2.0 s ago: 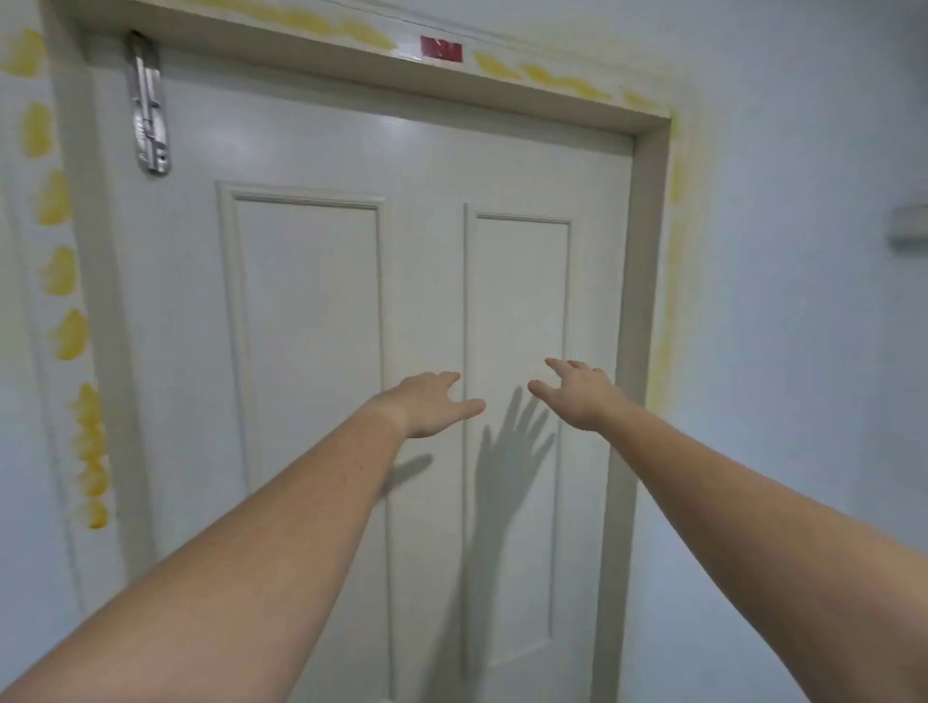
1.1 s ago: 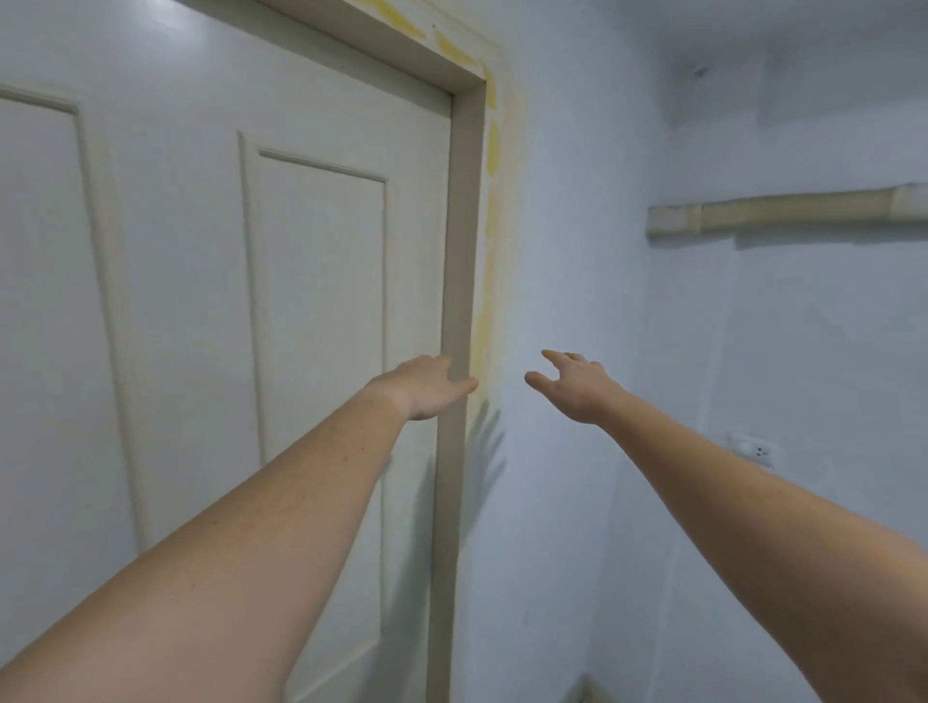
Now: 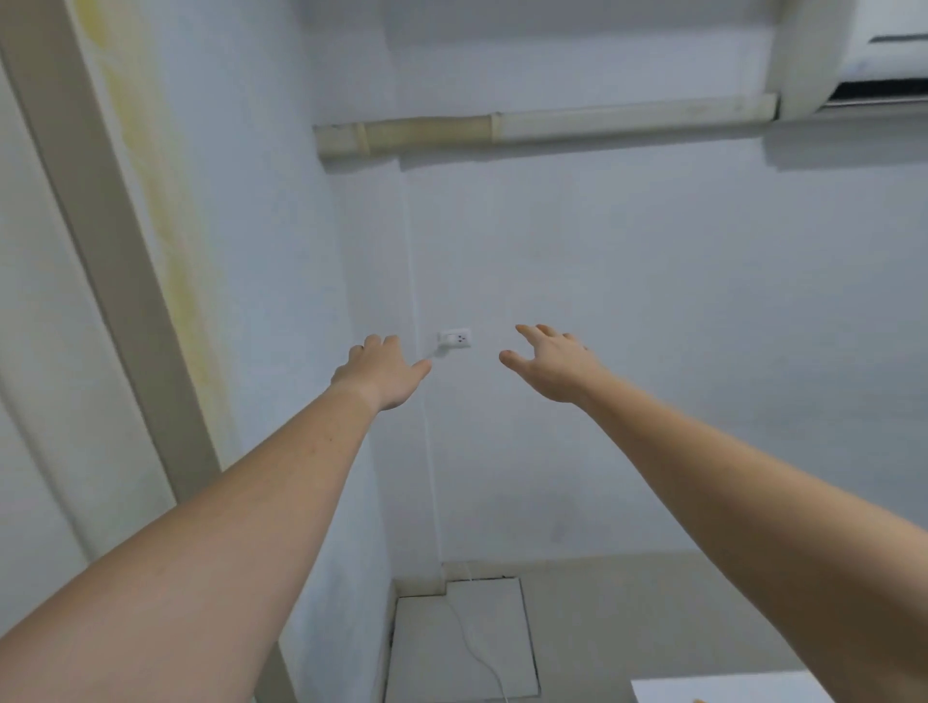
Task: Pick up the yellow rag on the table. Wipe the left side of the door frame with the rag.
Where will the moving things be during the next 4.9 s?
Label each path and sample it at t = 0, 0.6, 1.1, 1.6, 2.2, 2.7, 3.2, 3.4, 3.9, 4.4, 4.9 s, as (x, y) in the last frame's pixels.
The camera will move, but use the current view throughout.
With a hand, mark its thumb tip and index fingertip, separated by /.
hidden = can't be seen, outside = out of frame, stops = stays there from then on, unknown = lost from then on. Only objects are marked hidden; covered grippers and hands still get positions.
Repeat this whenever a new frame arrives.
yellow rag: hidden outside outside outside outside outside (775, 668) (762, 616) (620, 536) (457, 459) (357, 491)
left hand: (424, 357)/(392, 340) (600, 403)/(560, 381) (699, 455)/(651, 429) (730, 582)/(684, 559) outside outside (727, 633)/(729, 645) (715, 597)/(711, 602) (579, 510)/(564, 522) (411, 437)/(405, 461) (328, 500)/(315, 491)
right hand: (505, 349)/(521, 323) (690, 389)/(703, 362) (806, 464)/(820, 436) (831, 597)/(849, 587) outside outside (820, 679)/(829, 664) (798, 636)/(795, 605) (651, 531)/(644, 512) (489, 446)/(488, 445) (365, 453)/(371, 463)

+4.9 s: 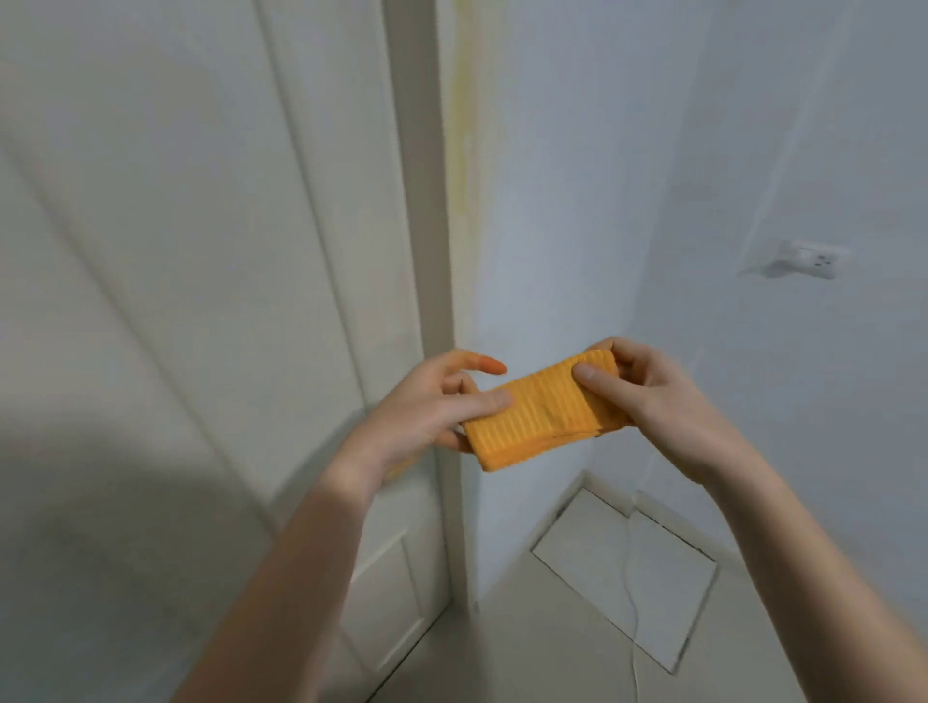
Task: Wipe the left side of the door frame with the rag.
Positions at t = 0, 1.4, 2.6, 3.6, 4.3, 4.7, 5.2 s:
yellow rag: (545, 409) outside hidden hidden hidden hidden hidden
left hand: (512, 398)/(507, 379) outside unknown
right hand: (579, 369)/(584, 383) outside unknown

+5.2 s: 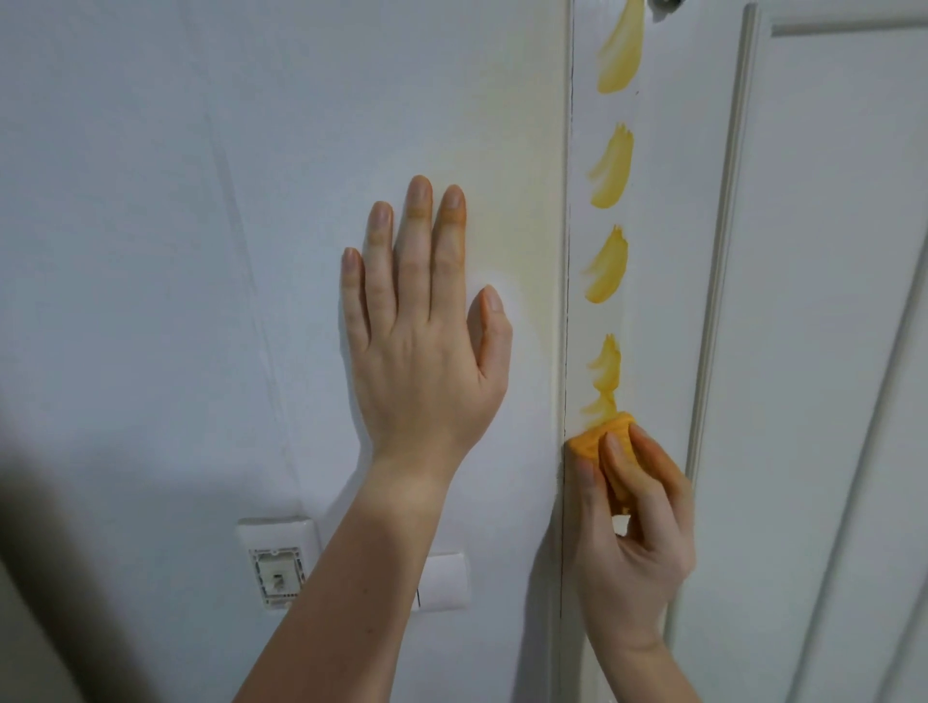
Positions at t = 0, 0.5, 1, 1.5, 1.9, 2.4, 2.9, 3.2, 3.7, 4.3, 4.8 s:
yellow rag: (605, 452) (627, 427) (610, 405) (609, 360) (619, 300) (633, 265) (618, 246) (608, 255) (600, 268) (610, 208) (610, 210)
left hand: (476, 286)/(434, 197) (477, 287)/(434, 198) (477, 286)/(435, 197) (476, 287)/(432, 197) (472, 226)/(429, 120) (469, 167)/(427, 46) (472, 169)/(428, 51) (475, 174)/(431, 54) (475, 178)/(436, 59) (477, 179)/(438, 60) (478, 169)/(437, 49)
right hand: (587, 465)/(612, 442) (617, 426)/(639, 405) (593, 406)/(620, 385) (588, 361)/(610, 341) (601, 303)/(622, 278) (629, 247)/(651, 223) (596, 254)/(619, 221) (589, 264)/(608, 221) (594, 294)/(616, 238) (605, 227)/(644, 166) (600, 229)/(649, 163)

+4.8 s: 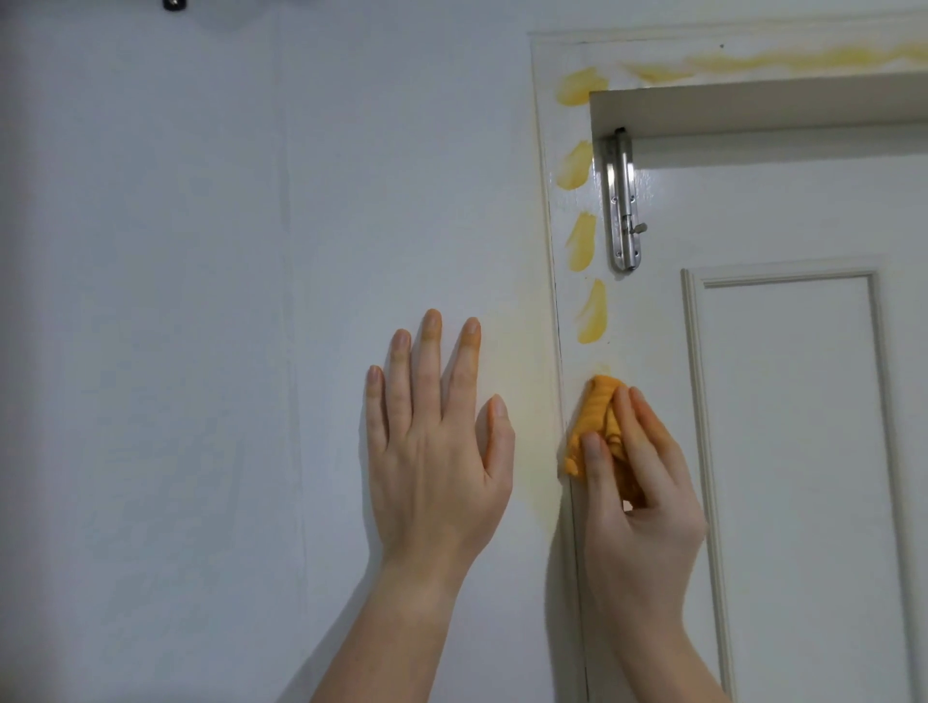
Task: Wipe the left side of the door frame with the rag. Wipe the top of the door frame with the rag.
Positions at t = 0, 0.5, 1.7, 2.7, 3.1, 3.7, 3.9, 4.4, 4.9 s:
yellow rag: (599, 429) (582, 371) (574, 252) (564, 189) (568, 147) (551, 116) (594, 100) (560, 83) (629, 80)
left hand: (491, 400)/(460, 323) (489, 313)/(455, 236) (478, 274)/(449, 198) stops
right hand: (593, 444)/(624, 395) (570, 389)/(599, 339) (562, 265)/(587, 215) (565, 210)/(580, 161) (565, 162)/(567, 122) (557, 127)/(553, 95) (606, 115)/(593, 97) (583, 102)/(565, 75) (646, 86)/(631, 65)

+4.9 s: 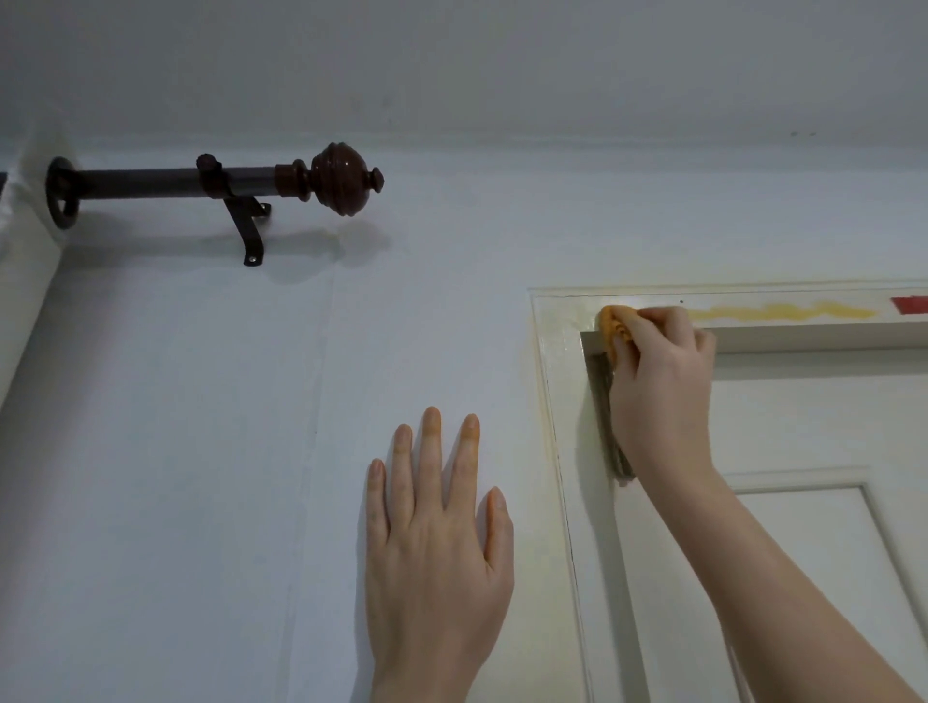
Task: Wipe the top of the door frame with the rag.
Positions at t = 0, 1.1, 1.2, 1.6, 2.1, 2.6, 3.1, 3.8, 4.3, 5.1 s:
yellow rag: (613, 329) (649, 341) (637, 330) (677, 321) (734, 329) (735, 321) (797, 327) (816, 320) (854, 335) (851, 324)
left hand: (492, 496)/(467, 421) (581, 508)/(550, 430) (597, 499)/(565, 420) (649, 489)/(620, 411) (650, 494)/(628, 414) (715, 485)/(685, 414) (733, 499)/(698, 436) (761, 489)/(723, 428) (771, 482)/(730, 423) (786, 482)/(742, 427)
right hand: (628, 336)/(613, 318) (669, 350)/(646, 333) (659, 340)/(636, 324) (704, 335)/(677, 329) (757, 338)/(734, 325) (768, 332)/(740, 322) (823, 336)/(794, 320) (841, 327)/(816, 311) (875, 346)/(856, 319) (880, 333)/(854, 323)

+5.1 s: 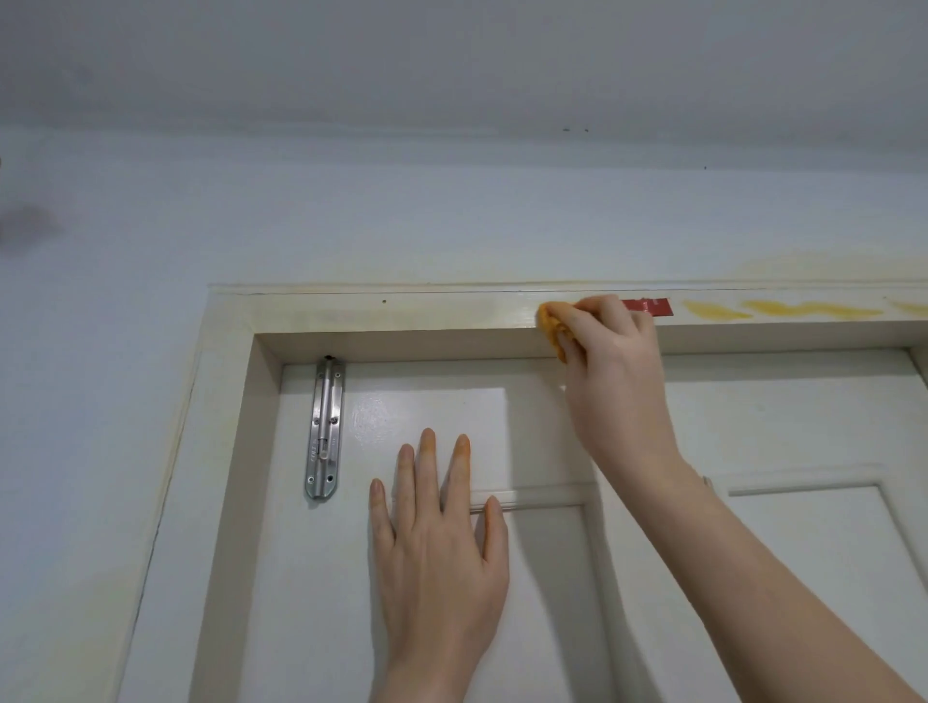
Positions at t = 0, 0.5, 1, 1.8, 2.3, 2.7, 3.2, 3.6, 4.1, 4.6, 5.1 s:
yellow rag: (552, 326) (590, 314) (694, 314) (740, 329) (720, 330) (742, 324) (785, 317) (801, 317) (803, 331) (800, 323) (871, 328)
left hand: (487, 502)/(459, 439) (529, 496)/(497, 437) (615, 484)/(580, 423) (651, 481)/(613, 421) (664, 477)/(626, 417) (693, 470)/(652, 411) (723, 468)/(680, 411) (723, 472)/(684, 414) (730, 474)/(688, 415) (756, 467)/(715, 409) (792, 458)/(746, 401)
right hand: (578, 336)/(556, 325) (620, 330)/(590, 320) (717, 320)/(693, 310) (759, 330)/(737, 306) (742, 328)/(716, 314) (767, 329)/(743, 316) (814, 325)/(785, 316) (829, 325)/(799, 312) (822, 336)/(801, 315) (823, 328)/(800, 309) (893, 334)/(870, 312)

